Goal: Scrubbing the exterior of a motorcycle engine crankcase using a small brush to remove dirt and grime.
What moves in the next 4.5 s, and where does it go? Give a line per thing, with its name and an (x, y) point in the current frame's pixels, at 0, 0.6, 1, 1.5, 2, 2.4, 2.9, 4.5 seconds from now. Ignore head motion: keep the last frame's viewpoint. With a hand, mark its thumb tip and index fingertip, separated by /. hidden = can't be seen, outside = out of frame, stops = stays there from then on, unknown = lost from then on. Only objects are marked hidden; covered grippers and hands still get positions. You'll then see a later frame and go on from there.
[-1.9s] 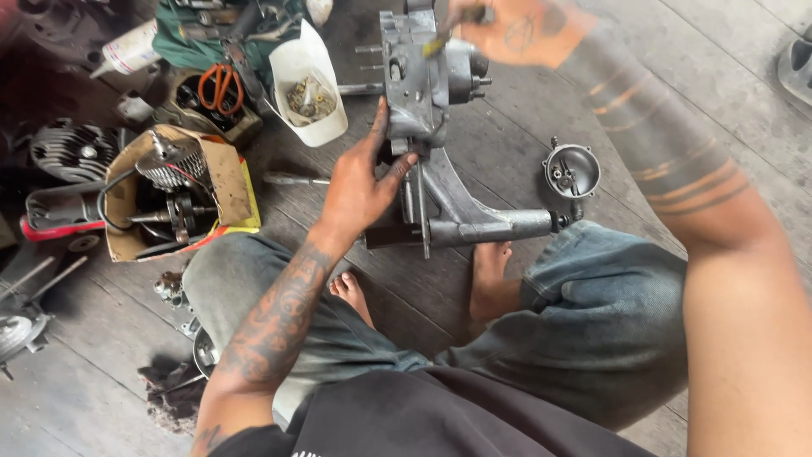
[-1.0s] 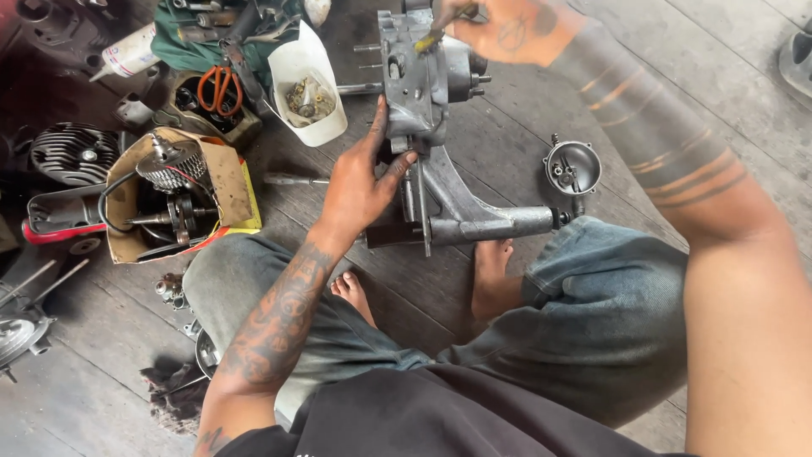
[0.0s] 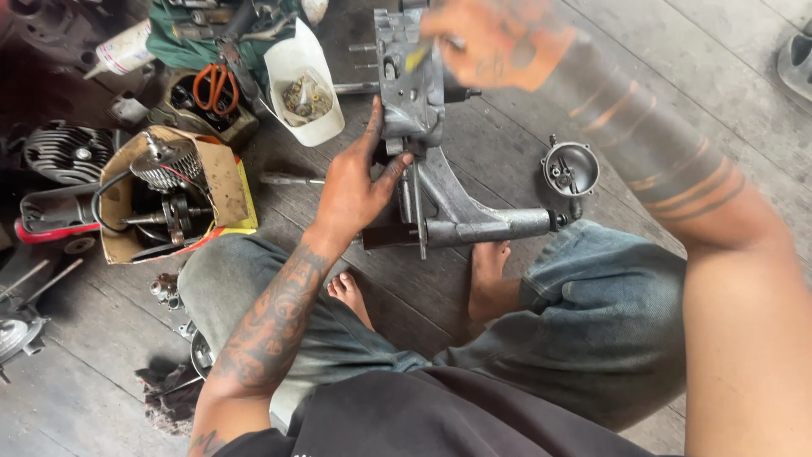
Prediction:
small yellow-handled brush: (443, 34) (444, 10) (445, 46) (444, 44) (456, 39) (463, 48) (488, 42) (478, 49)
right hand: (448, 50)/(428, 59) (447, 45)/(428, 43) (454, 36)/(434, 38) (450, 43)/(433, 50) (462, 48)/(441, 50) (465, 61)/(440, 61) (458, 63)/(440, 57) (446, 68)/(428, 60)

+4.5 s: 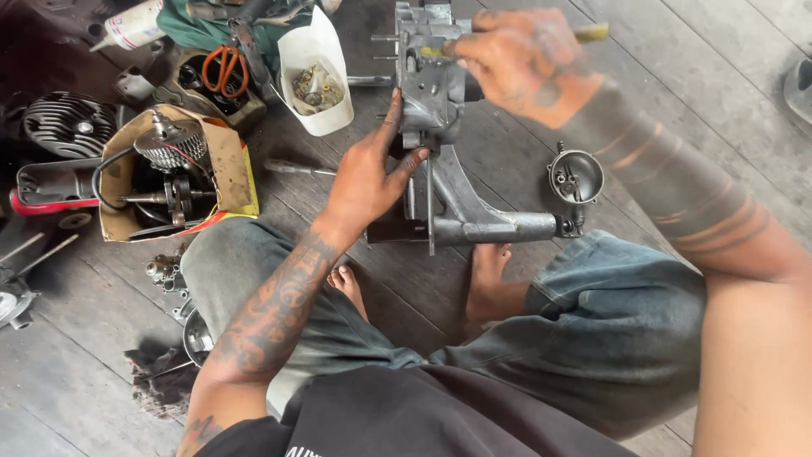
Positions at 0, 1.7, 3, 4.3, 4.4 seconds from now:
small yellow-handled brush: (507, 44) (508, 138) (486, 183) (496, 173) (498, 176)
left hand: (423, 157)/(395, 90) (438, 195)/(417, 179) (431, 125)/(426, 108) (444, 152)/(426, 146) (445, 151)/(427, 144)
right hand: (474, 62)/(457, 53) (512, 150)/(501, 135) (496, 215)/(497, 174) (507, 195)/(495, 161) (512, 197)/(500, 163)

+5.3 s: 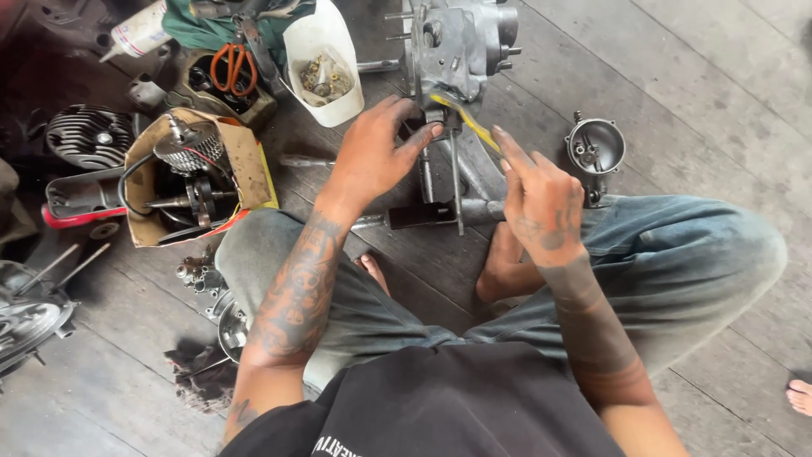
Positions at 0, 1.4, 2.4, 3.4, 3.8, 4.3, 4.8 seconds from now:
small yellow-handled brush: (488, 140) (478, 118) (495, 124) (466, 114) (469, 119) (498, 136) (495, 114)
left hand: (437, 124)/(418, 120) (435, 186)/(423, 166) (433, 185)/(423, 166) (428, 188)/(419, 167) (433, 191)/(425, 168) (432, 193)/(423, 169) (429, 197)/(420, 171)
right hand: (505, 157)/(487, 125) (496, 139)/(484, 117) (512, 128)/(514, 141) (484, 128)/(490, 146) (483, 135)/(492, 147) (514, 149)/(519, 161) (516, 114)/(541, 147)

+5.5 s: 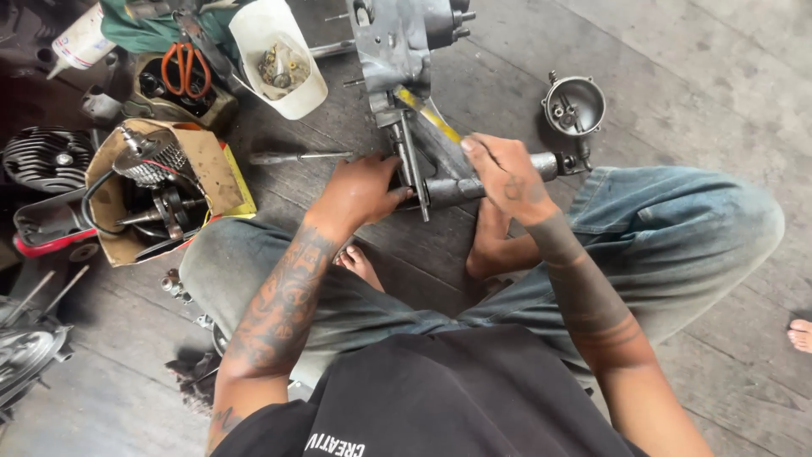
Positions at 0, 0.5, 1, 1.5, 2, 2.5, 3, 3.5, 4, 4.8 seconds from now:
small yellow-handled brush: (450, 135) (471, 156) (457, 151) (478, 192) (459, 175) (461, 176) (482, 162) (471, 140) (451, 139) (468, 118)
left hand: (408, 192)/(396, 167) (407, 191)/(397, 165) (408, 193)/(398, 166) (402, 186)/(390, 161) (392, 184)/(380, 159) (388, 176)/(374, 154) (386, 176)/(369, 154) (383, 182)/(367, 159) (389, 187)/(374, 162) (378, 196)/(365, 175)
right hand: (474, 141)/(478, 169) (484, 165)/(485, 185) (476, 173)/(461, 138) (491, 193)/(467, 178) (466, 176)/(470, 179) (471, 176)/(472, 181) (484, 168)/(482, 158) (476, 141)/(476, 134) (449, 146)/(451, 133) (466, 119)/(475, 116)

